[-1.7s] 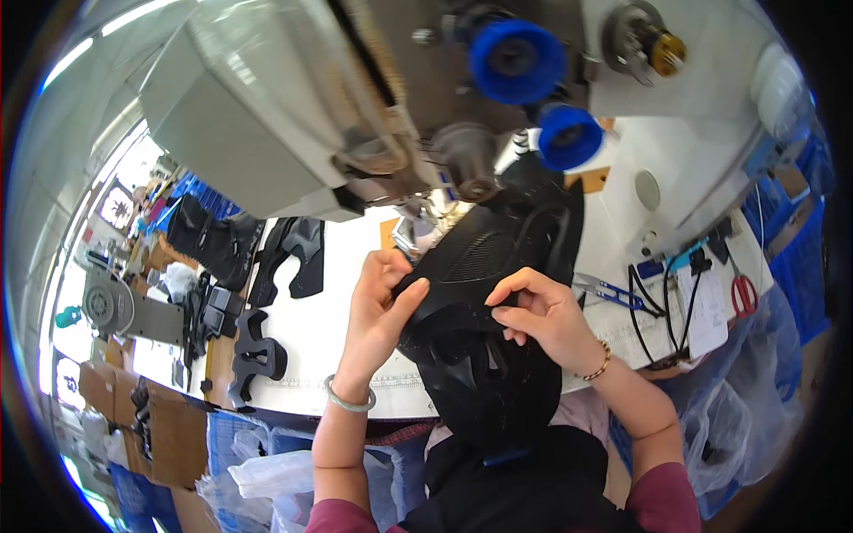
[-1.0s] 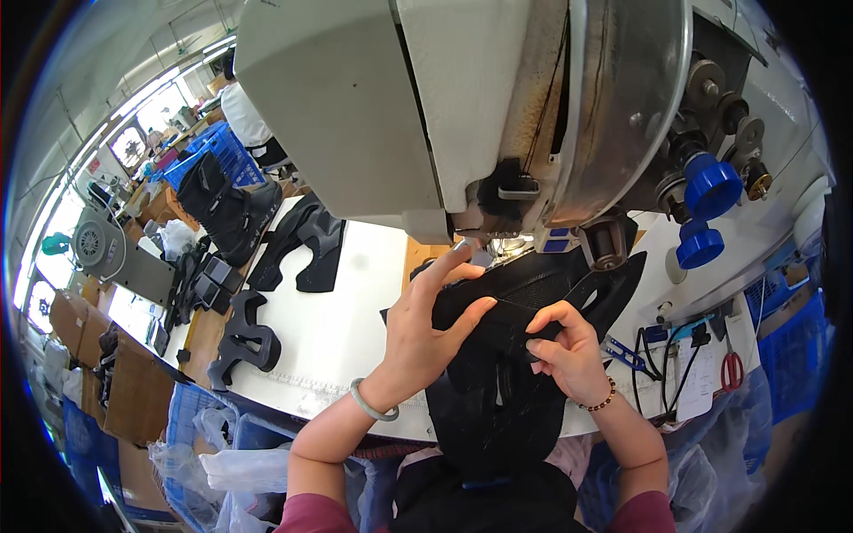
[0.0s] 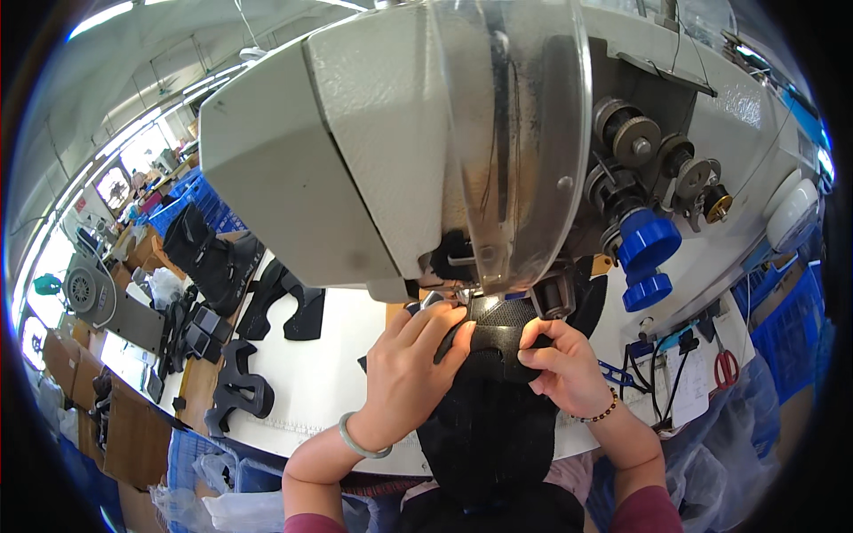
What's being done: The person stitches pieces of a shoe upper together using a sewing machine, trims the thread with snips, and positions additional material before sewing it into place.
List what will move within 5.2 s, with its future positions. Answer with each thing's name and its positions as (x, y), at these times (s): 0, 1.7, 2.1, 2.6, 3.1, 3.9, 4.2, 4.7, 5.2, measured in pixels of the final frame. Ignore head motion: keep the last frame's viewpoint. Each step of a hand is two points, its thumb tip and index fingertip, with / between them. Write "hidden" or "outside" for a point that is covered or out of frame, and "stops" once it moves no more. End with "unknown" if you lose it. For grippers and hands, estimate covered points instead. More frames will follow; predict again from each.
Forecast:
black shoe upper with textured overlay: (493, 346) (495, 337) (492, 354) (503, 358) (509, 366) (524, 366) (504, 370) (503, 358) (499, 355)
left hand: (464, 331)/(460, 315) (465, 323)/(460, 307) (455, 369)/(475, 335) (446, 359)/(480, 328) (436, 349)/(476, 321) (474, 421)/(482, 383) (459, 425)/(478, 403) (501, 414)/(516, 370) (492, 406)/(524, 370)
right hand: (526, 353)/(523, 338) (526, 321)/(525, 301) (500, 344)/(522, 348) (523, 445)/(515, 427) (652, 326)/(655, 310) (616, 380)/(618, 368) (621, 329)/(626, 309) (569, 405)/(589, 389) (553, 395)/(558, 393)

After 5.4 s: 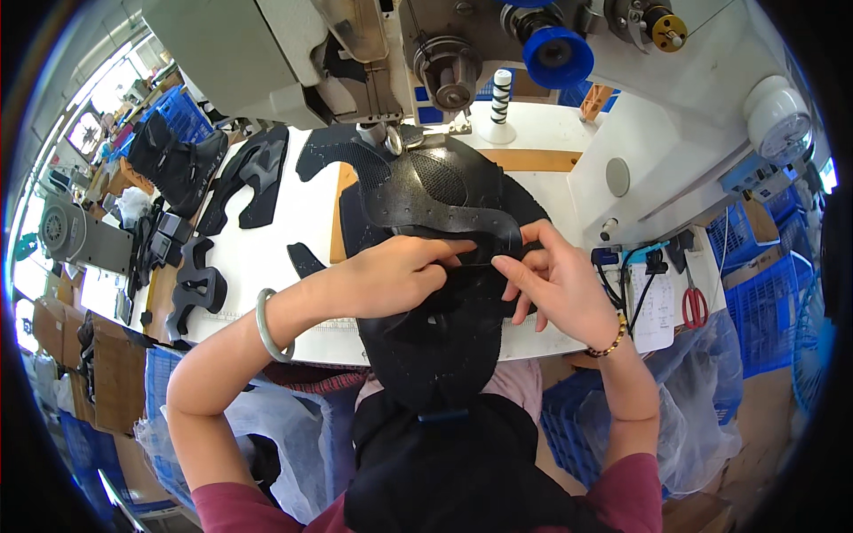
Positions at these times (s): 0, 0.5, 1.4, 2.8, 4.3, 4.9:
black shoe upper with textured overlay: (437, 229) (442, 230) (441, 235) (438, 238) (423, 231) (417, 232)
left hand: (432, 273)/(467, 245) (455, 303)/(474, 269) (482, 291)/(478, 268) (387, 221)/(382, 252) (364, 186)/(363, 222) (372, 167)/(360, 193)
right hand: (504, 261)/(517, 263) (502, 259)/(524, 262) (501, 257)/(517, 254) (497, 239)/(487, 223) (471, 234)/(467, 212) (458, 229)/(458, 182)

